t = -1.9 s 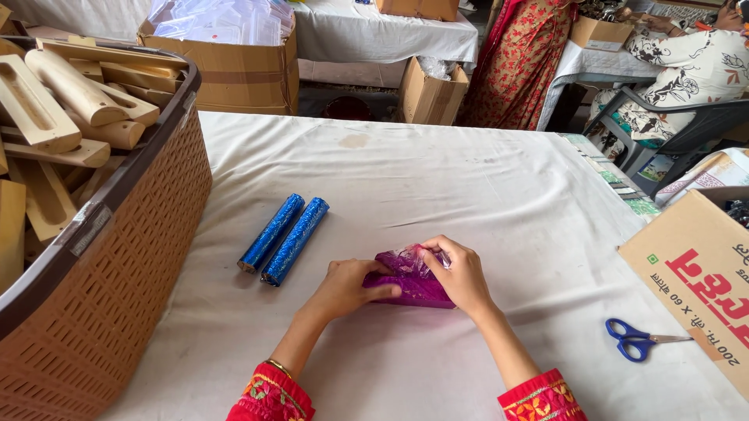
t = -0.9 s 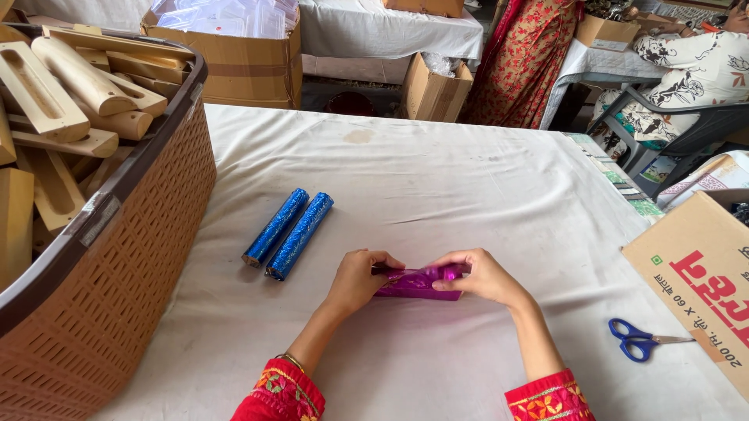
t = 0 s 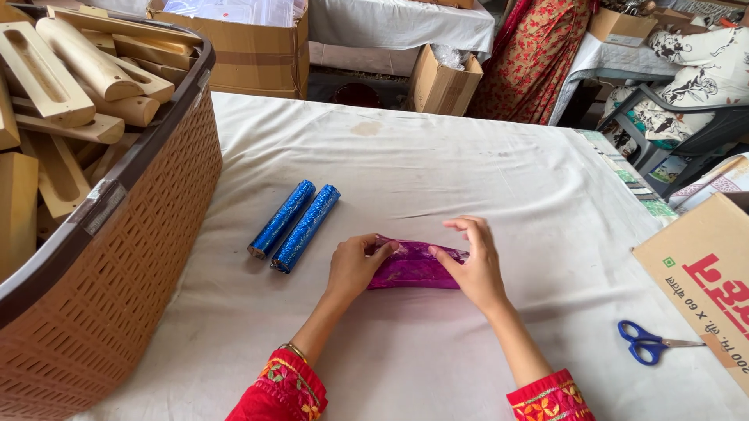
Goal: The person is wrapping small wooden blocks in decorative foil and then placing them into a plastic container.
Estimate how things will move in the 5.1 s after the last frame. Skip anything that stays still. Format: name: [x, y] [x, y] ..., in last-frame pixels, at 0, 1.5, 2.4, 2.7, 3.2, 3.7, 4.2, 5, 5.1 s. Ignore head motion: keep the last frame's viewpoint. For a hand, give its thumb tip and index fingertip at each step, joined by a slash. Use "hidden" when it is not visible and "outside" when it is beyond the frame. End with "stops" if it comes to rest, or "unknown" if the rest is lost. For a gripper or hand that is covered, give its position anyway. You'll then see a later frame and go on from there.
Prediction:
left hand: [396, 244]/[389, 252] [386, 265]/[374, 218] [425, 306]/[426, 305] [399, 283]/[403, 272] [412, 288]/[406, 257] [410, 293]/[406, 256] [406, 299]/[402, 252] [394, 270]/[386, 259] [387, 260]/[376, 253]
right hand: [432, 250]/[443, 223] [417, 278]/[424, 252] [425, 270]/[422, 246] [427, 260]/[422, 251] [427, 254]/[423, 247] [430, 257]/[430, 239] [445, 250]/[439, 247] [442, 267]/[434, 253] [435, 268]/[436, 255]

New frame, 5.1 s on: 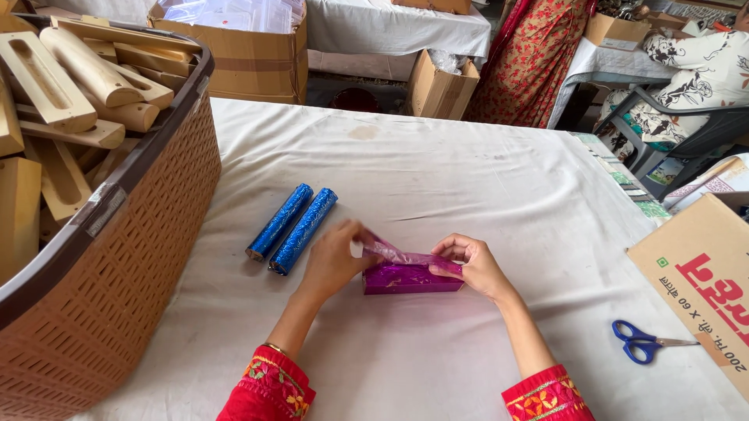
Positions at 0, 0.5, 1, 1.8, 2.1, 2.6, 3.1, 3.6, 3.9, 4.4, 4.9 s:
magenta foil-wrapped wooden block: [412, 271] [417, 277] [420, 275] [415, 263] [409, 262] [403, 257] [403, 252] [404, 249] [403, 253] [400, 244] [333, 226]
left hand: [383, 261]/[372, 254] [400, 283]/[406, 267] [403, 271]/[409, 267] [404, 274]/[401, 252] [388, 267]/[400, 248] [384, 262]/[399, 241] [386, 261]/[401, 239] [382, 258]/[398, 237] [388, 260]/[395, 240] [391, 266]/[381, 247] [340, 239]/[322, 240]
right hand: [431, 268]/[432, 255] [433, 265]/[437, 259] [431, 276]/[423, 253] [432, 263]/[419, 247] [424, 260]/[421, 248] [429, 261]/[420, 251] [426, 253]/[418, 240] [420, 260]/[419, 239] [419, 257]/[417, 239] [418, 252]/[420, 222] [422, 250]/[424, 222]

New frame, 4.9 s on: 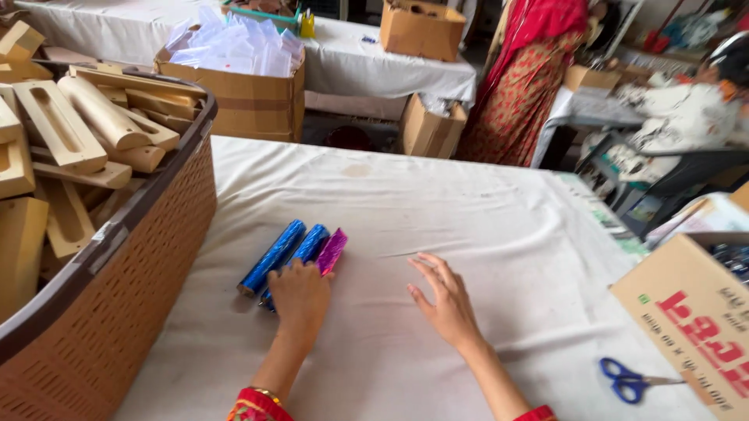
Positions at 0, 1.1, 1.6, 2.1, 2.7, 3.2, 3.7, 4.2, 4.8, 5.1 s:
magenta foil-wrapped wooden block: [323, 262] [312, 252] [312, 253] [308, 265] stops
left hand: [330, 274]/[312, 275] [313, 264]/[296, 254] [318, 266]/[294, 260] [339, 259]/[317, 232] outside/[495, 384] unknown
right hand: [410, 287]/[412, 259] [415, 284]/[415, 262] [413, 285]/[411, 264] [399, 299]/[406, 268] [393, 305]/[401, 273] [390, 302]/[398, 272] [395, 305]/[401, 275] [393, 307]/[400, 276] [454, 262]/[437, 260] [469, 258]/[440, 249]

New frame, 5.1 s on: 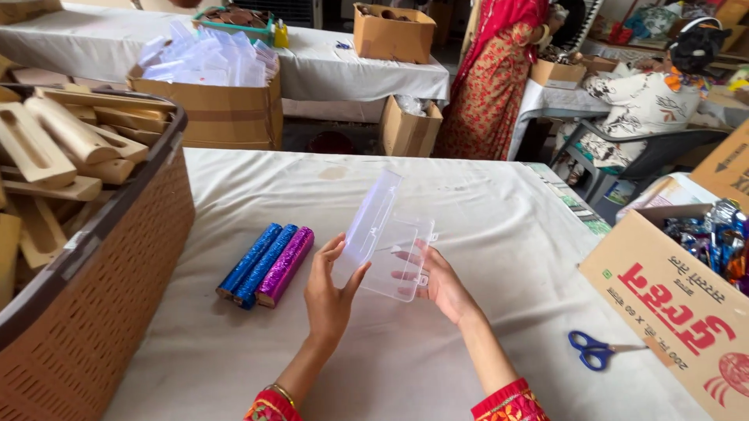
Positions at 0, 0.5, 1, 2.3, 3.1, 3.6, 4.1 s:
clear plastic hinged box: [389, 242] [408, 235] [422, 274] [386, 277] [387, 272] stops
left hand: [365, 262]/[340, 247] [353, 266]/[303, 235] [386, 341]/[378, 270] [394, 319]/[366, 252] [392, 325]/[361, 264] stops
right hand: [443, 244]/[417, 239] [464, 251]/[462, 226] [473, 250]/[475, 235] [428, 272]/[423, 249] [480, 220]/[491, 196] unknown

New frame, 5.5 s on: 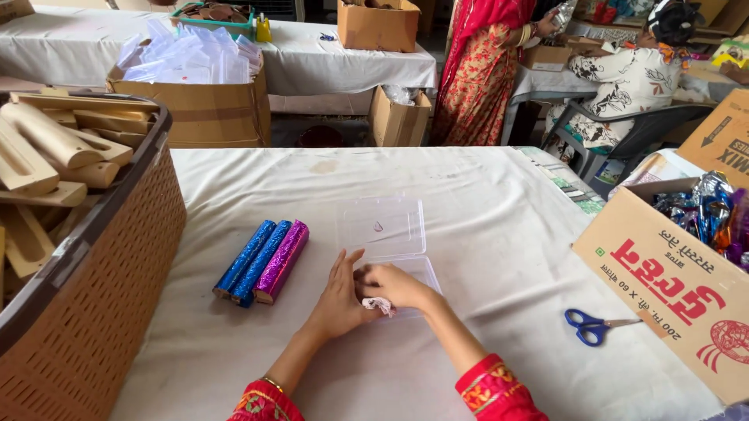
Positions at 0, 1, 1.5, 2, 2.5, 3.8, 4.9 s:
small patterned wiping cloth: [378, 305] [416, 290] [375, 290] [377, 299] [409, 278] [372, 276] [402, 273]
right hand: [367, 293]/[361, 289] [417, 274]/[414, 272] [378, 299]/[367, 296] [383, 306]/[375, 307] [411, 269]/[407, 269] [388, 280]/[378, 276] [412, 273]/[404, 270]

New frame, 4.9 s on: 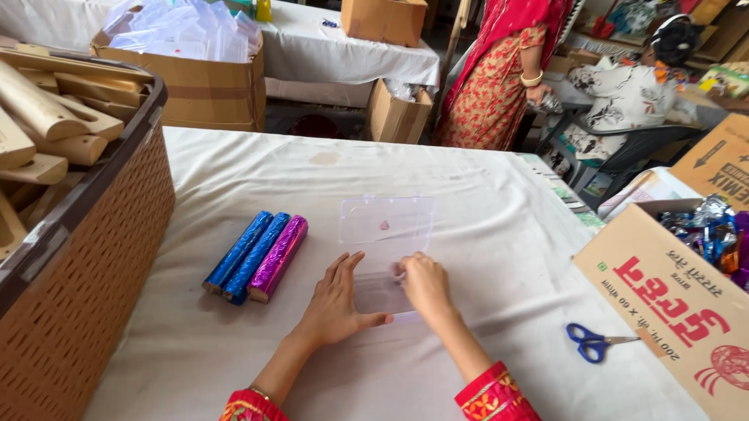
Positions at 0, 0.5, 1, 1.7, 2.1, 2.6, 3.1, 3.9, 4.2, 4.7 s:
small patterned wiping cloth: [399, 274] [362, 295] hidden hidden [390, 278] [386, 279] [377, 284] [361, 291] [380, 299] hidden
right hand: [410, 275]/[402, 271] [378, 298]/[369, 304] [365, 295]/[357, 289] [364, 306]/[356, 301] [397, 274]/[390, 271] [395, 285]/[391, 283] [368, 306]/[357, 302] [365, 293]/[356, 286] [391, 312]/[381, 312] [369, 304]/[362, 306]

